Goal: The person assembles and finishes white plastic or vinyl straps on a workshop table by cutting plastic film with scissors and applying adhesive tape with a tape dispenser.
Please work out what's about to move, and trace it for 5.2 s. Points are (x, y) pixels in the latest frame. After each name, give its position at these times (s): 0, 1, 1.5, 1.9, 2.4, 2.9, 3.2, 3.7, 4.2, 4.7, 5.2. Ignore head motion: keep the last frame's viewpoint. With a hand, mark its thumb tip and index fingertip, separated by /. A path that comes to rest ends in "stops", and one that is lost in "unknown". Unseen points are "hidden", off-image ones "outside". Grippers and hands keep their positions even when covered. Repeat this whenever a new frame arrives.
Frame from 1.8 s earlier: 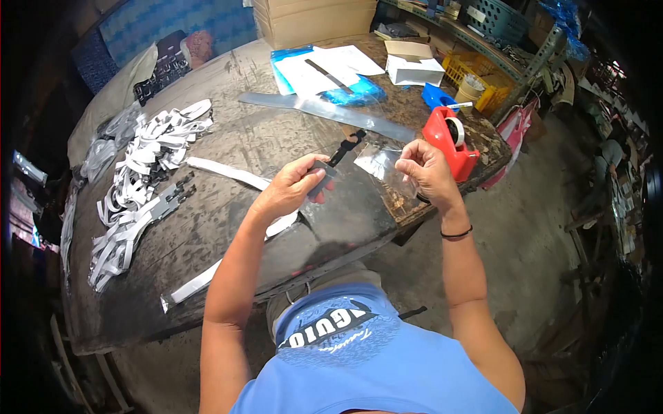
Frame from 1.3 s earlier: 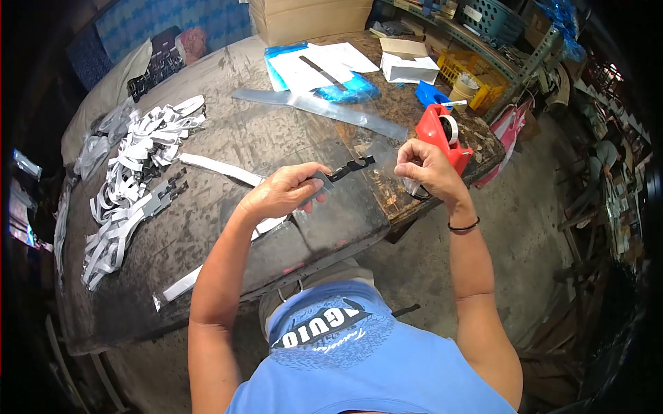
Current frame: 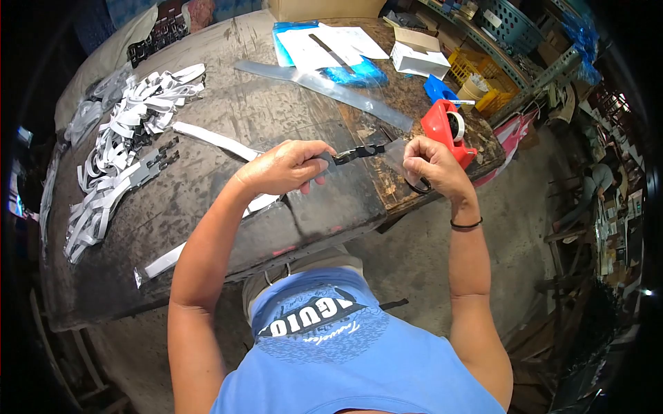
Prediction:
short clear plastic sleeve: (398, 160) (396, 163) (391, 170) (373, 173) (361, 173) (360, 166) (359, 166) (358, 162) (359, 160) (359, 159) (351, 158)
left hand: (322, 165)/(332, 159) (326, 168)/(334, 163) (326, 173)/(336, 169) (326, 175)/(336, 171) (329, 174)/(332, 168) (330, 164)/(331, 162) (333, 166)/(335, 160) (333, 156)/(331, 158) stops
right hand: (405, 161)/(408, 162) (405, 165)/(406, 168) (395, 169)/(394, 168) (373, 175)/(368, 162) (369, 177)/(360, 168) (372, 178)/(363, 168) (371, 177)/(358, 167) (371, 174)/(356, 163) (374, 175)/(354, 162) (370, 176)/(353, 162) (353, 164)/(354, 153)

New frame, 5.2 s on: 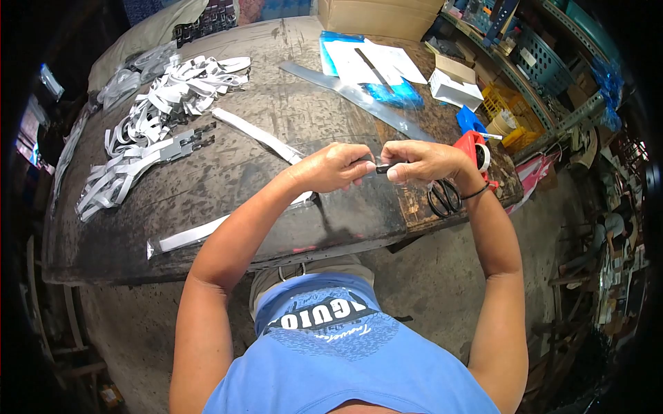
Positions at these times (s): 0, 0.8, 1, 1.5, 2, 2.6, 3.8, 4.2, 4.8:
white Y-shaped strap with grey tab and black clip: (308, 194) (308, 191) (309, 191) (308, 193) (310, 195) (318, 187) (334, 185) (326, 185) (317, 187)
short clear plastic sleeve: (386, 172) (377, 168) (378, 169) (381, 170) (386, 181) (395, 184) (392, 184) (389, 184) (393, 191)
left hand: (372, 167)/(368, 169) (363, 165)/(364, 165) (365, 167)/(364, 167) (367, 173)/(371, 157) (361, 173)/(369, 151) (355, 177)/(354, 179) (341, 180)/(348, 166) (327, 166)/(333, 160) (316, 202)/(305, 186)
right hand: (388, 177)/(389, 168) (380, 158)/(382, 160) (379, 159)/(383, 159) (376, 159)/(382, 159) (375, 169)/(380, 168) (375, 172)/(378, 167) (386, 165)/(383, 158) (386, 178)/(384, 166) (358, 178)/(361, 180)

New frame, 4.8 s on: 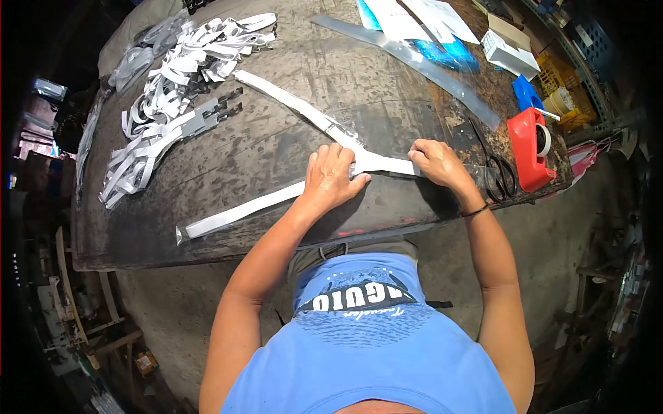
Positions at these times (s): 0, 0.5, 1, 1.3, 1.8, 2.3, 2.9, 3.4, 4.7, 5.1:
white Y-shaped strap with grey tab and black clip: (365, 161) (383, 163) (380, 161) (380, 161) (384, 154) stops
left hand: (364, 178)/(351, 161) (370, 174)/(361, 160) (330, 139)/(329, 124) (272, 107)/(283, 88) (328, 153)/(320, 149) (318, 175)/(307, 175) (367, 171)/(362, 162) (327, 169)/(318, 163) (345, 165)/(337, 167) (357, 159)/(345, 159)
right hand: (413, 153)/(415, 154) (404, 152)/(406, 156) (401, 155)/(405, 145) (405, 169)/(408, 155) (404, 177)/(402, 160) (407, 163)/(406, 154) (402, 153)/(406, 148) (401, 168)/(403, 158) (400, 168)/(403, 160) unknown

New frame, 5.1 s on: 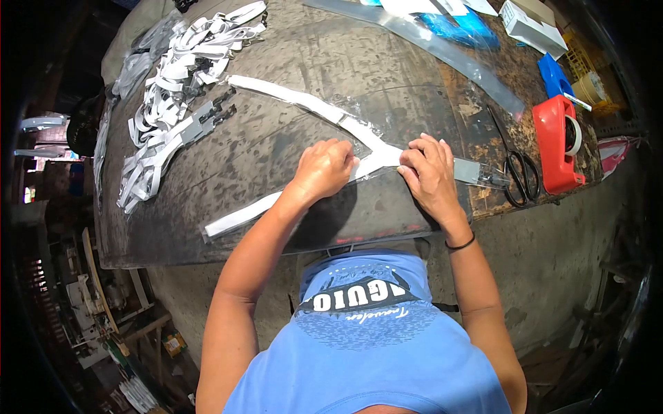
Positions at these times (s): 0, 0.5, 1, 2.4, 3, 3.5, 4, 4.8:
left hand: (355, 160)/(343, 159) (299, 99)/(282, 99) (252, 71)/(215, 75) (360, 127)/(364, 113) (359, 129)/(361, 121) (373, 146)/(374, 138) (386, 154)/(387, 142) (376, 157)/(379, 142)

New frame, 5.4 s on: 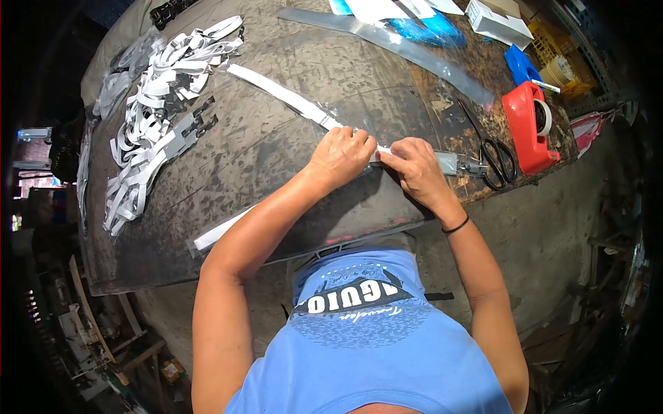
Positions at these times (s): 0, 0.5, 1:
left hand: (365, 151)/(361, 148) (329, 157)/(323, 153) (324, 163)/(315, 163)
right hand: (398, 166)/(383, 156) (393, 159)/(387, 151) (389, 156)/(387, 150)

